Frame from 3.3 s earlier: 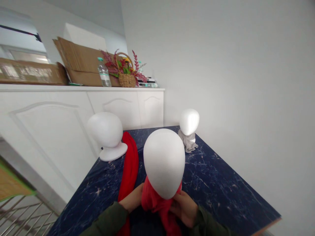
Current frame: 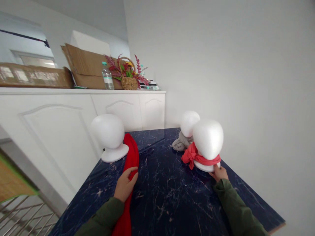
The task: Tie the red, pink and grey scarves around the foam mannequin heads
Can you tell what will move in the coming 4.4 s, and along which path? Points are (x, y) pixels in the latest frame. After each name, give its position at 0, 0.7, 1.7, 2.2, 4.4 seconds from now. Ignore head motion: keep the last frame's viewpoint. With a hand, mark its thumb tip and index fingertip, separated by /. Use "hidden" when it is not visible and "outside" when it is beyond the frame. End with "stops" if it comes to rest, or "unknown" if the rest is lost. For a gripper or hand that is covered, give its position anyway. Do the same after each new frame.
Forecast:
red scarf: (131, 167) (139, 168) (174, 189) (170, 195) (129, 182)
white foam mannequin head: (109, 134) (109, 134) (109, 134) (116, 131) (160, 169)
left hand: (138, 173)/(138, 168) (140, 177)/(142, 169) (116, 151)/(99, 148) (130, 150)/(121, 146) (121, 167)/(124, 163)
right hand: (212, 161)/(217, 163) (204, 171)/(204, 174) (179, 182)/(178, 186) (186, 189)/(179, 190) unknown

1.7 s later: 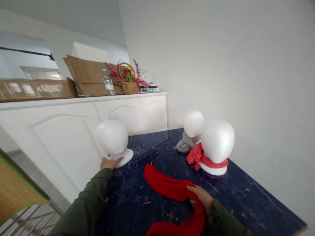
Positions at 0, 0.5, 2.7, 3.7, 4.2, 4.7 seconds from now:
red scarf: (182, 193) (177, 204) (137, 186) (177, 227) (174, 228) (174, 226)
white foam mannequin head: (113, 140) (119, 137) (166, 173) stops
left hand: (121, 156)/(104, 154) (134, 155)/(126, 151) (126, 173)/(129, 169) (174, 230)/(177, 207) (178, 227)/(172, 196) (177, 228)/(178, 209)
right hand: (186, 186)/(185, 190) (195, 194)/(187, 195) unknown

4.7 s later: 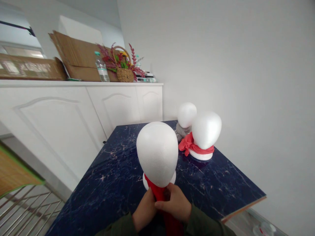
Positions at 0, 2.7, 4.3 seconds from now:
red scarf: (161, 195) (220, 197) (209, 189)
left hand: (164, 197)/(166, 184) (164, 189)/(168, 185) (201, 186)/(202, 172)
right hand: (158, 203)/(155, 189) (241, 205)/(242, 207) (248, 189)/(244, 190)

